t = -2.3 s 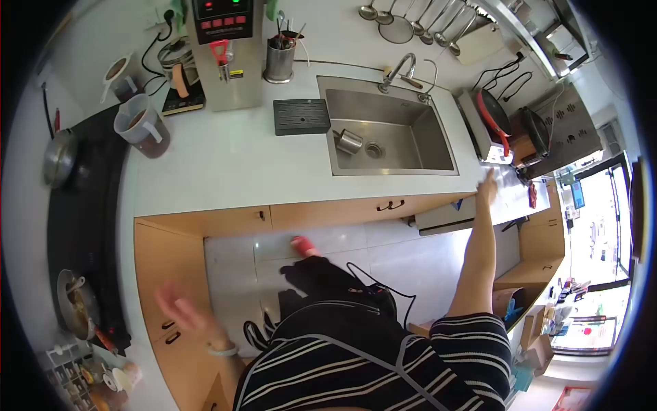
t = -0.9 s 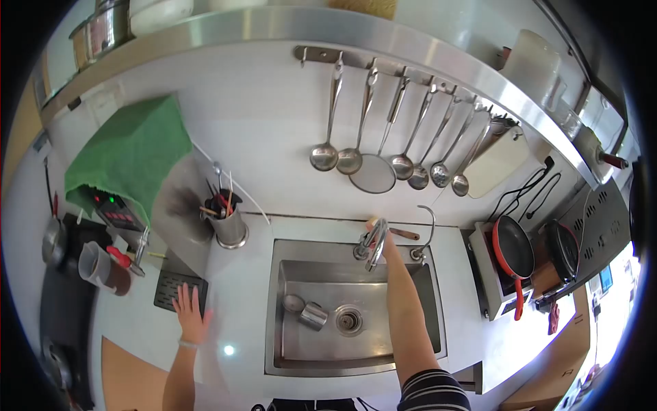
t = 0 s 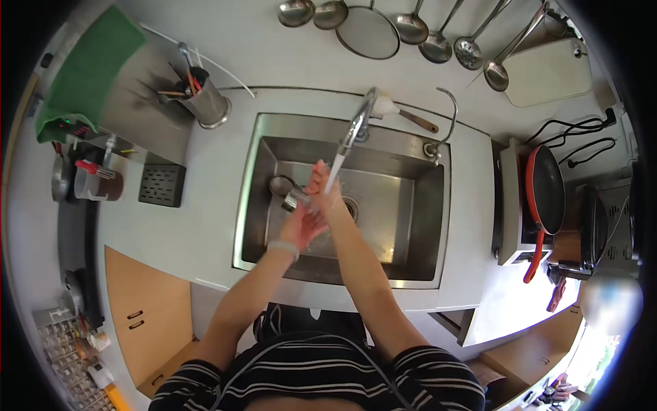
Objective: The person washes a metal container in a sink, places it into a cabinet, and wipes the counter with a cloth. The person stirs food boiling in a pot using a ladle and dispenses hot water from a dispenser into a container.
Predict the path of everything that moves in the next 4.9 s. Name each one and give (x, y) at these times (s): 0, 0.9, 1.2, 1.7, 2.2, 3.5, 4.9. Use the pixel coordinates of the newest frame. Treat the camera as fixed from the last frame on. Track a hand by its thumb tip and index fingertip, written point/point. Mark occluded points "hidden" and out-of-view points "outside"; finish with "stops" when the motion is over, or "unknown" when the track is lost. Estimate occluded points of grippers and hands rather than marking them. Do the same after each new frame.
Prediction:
steel mug: (295, 199) (314, 209) (338, 211) (330, 194) (322, 207) (316, 216) (304, 218)
wooden-handled dish brush: (404, 113) (404, 113) (404, 113) (398, 111) (349, 216) (327, 229) (368, 211)
left hand: (300, 202)/(314, 204) (328, 221)/(323, 218) (338, 216)/(335, 201) (306, 181)/(329, 178) (306, 191)/(319, 192) (303, 197)/(309, 193) (291, 202)/(302, 202)
right hand: (320, 165)/(316, 171) (337, 208)/(346, 203) (348, 208)/(347, 202) (408, 114)/(414, 104) (372, 226)/(352, 209) (338, 228)/(326, 215) (368, 219)/(363, 203)

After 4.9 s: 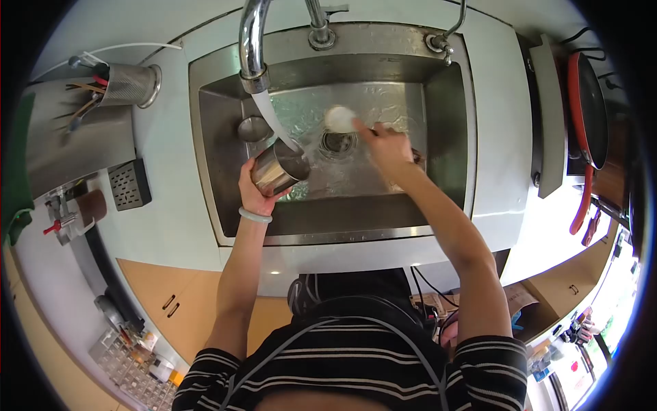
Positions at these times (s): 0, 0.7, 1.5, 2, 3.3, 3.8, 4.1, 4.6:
steel mug: (279, 169) (304, 159) (288, 160) (286, 169) (261, 177) (164, 142) stops
round steel mug lid: (254, 129) (254, 129) (254, 129) (254, 129) (254, 129) (254, 129) (254, 129) (298, 157)
wooden-handled dish brush: (368, 132) (361, 157) stops
left hand: (252, 157)/(270, 150) (278, 143)/(290, 137) (283, 164)/(271, 147) (250, 160)/(275, 151) (272, 191)/(242, 173) (189, 230)/(154, 219) (190, 259)/(167, 241) (275, 134)/(277, 130)
right hand: (365, 149)/(354, 129) (307, 166)/(313, 169) (307, 156)/(306, 168) (285, 177)/(290, 176) (284, 164)/(274, 173) (164, 172)/(156, 160) (239, 138)/(239, 119) (306, 126)/(304, 137)

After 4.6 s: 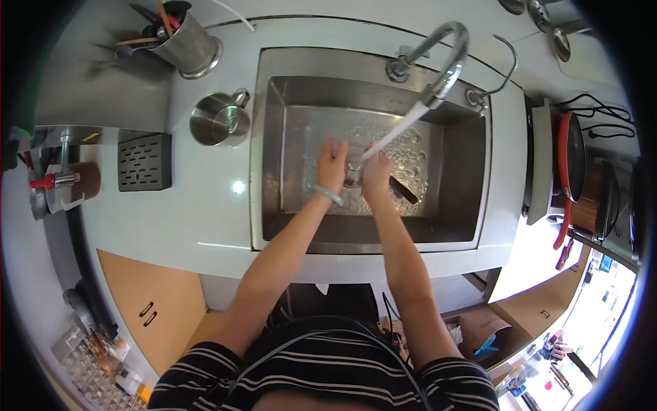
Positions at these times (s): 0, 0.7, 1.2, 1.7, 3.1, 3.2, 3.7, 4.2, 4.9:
steel mug: (220, 120) (220, 120) (220, 120) (220, 120) (422, 288) (446, 313) (490, 374) (515, 372) (564, 339)
round steel mug lid: (354, 171) (366, 153) (350, 183) (217, 130) (424, 289) (449, 313) (493, 376) (519, 374) (566, 340)
chrome faucet lever: (422, 54) (422, 54) (423, 62) (411, 62) (411, 62) (411, 62) hidden hidden hidden
left hand: (344, 144)/(338, 142) (345, 138)/(354, 142) (362, 188)/(354, 188) (185, 136)/(199, 140) (285, 223)/(284, 192) (294, 202)/(293, 188) (509, 318)/(515, 312) (568, 310)/(573, 306) (611, 288)/(614, 281)
right hand: (372, 143)/(362, 154) (376, 164)/(387, 147) (422, 59)/(424, 49) (420, 110)/(420, 100) (429, 318)/(424, 311) (447, 340)/(441, 333) (483, 389)/(478, 388) (511, 381)/(510, 381) (561, 346)/(559, 346)

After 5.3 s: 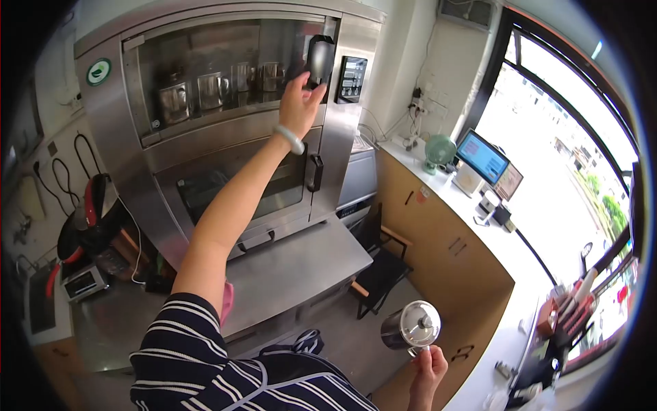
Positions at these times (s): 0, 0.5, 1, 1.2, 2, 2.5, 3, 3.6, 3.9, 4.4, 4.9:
steel mug: (412, 327) (439, 170) (273, 69) (257, 76) hidden hidden hidden hidden hidden hidden hidden
round steel mug lid: (420, 323) (438, 163) (260, 55) (248, 63) hidden hidden hidden hidden hidden hidden hidden
glass cabinet door with black handle: (228, 72) (266, 64) (180, 160) (199, 141) (240, 81) (221, 87) stops
pink cloth: (227, 300) (227, 300) (227, 300) (227, 300) (227, 300) (227, 300) (187, 321) (122, 382) (105, 401) hidden (108, 389)
left hand: (325, 89)/(309, 76) (368, 101)/(363, 104) (340, 220)/(300, 217) (356, 206)/(314, 206) (334, 81)/(320, 77) (273, 375)/(260, 369) outside (139, 393)/(131, 388) (87, 399)/(80, 395) unknown
right hand: (428, 348)/(421, 354) (464, 180)/(457, 192) (266, 64)/(266, 77) (251, 72)/(250, 82) (423, 188)/(412, 184) (265, 298)/(248, 296) (176, 327)/(180, 324) (114, 385)/(118, 383) (93, 396)/(101, 408) unknown

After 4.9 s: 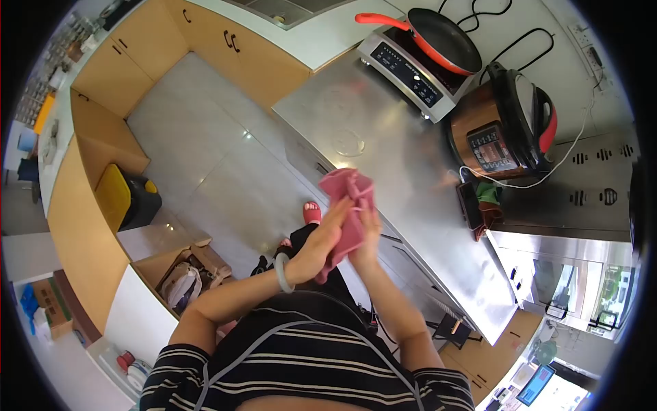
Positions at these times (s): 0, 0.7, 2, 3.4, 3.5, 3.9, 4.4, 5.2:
pink cloth: (346, 214) (358, 90) (356, 87) hidden hidden hidden hidden hidden
steel ladle: hidden hidden hidden (114, 0) (114, 0) (114, 0) outside (102, 4)
left hand: (343, 231)/(348, 201) (272, 190)/(269, 183) (184, 151)/(186, 147) (79, 83)/(77, 84) (73, 88)/(70, 88) (82, 32)/(83, 32) (102, 12)/(106, 13) (103, 11)/(106, 12)
right hand: (366, 203)/(360, 191) (346, 76)/(351, 70) (350, 68)/(358, 66) outside outside outside outside outside

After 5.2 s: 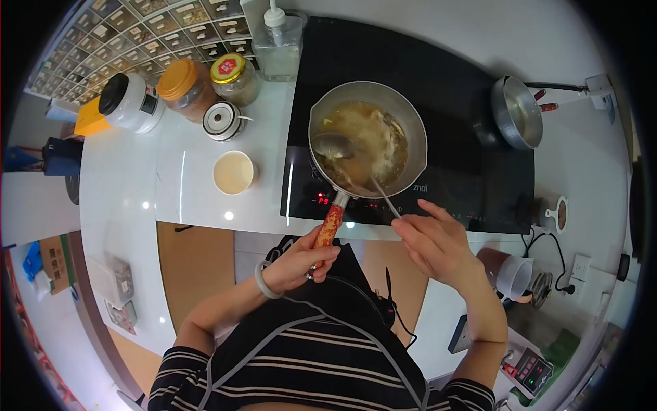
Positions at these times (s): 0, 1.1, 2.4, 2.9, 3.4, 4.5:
steel ladle: (361, 171) (384, 159) (386, 177) (410, 186) (437, 140) (380, 162)
right hand: (404, 241)/(397, 221) (414, 225)/(404, 211) (416, 246)/(405, 230) (453, 191)/(440, 188) (471, 190)/(466, 175) (428, 170)/(415, 164)

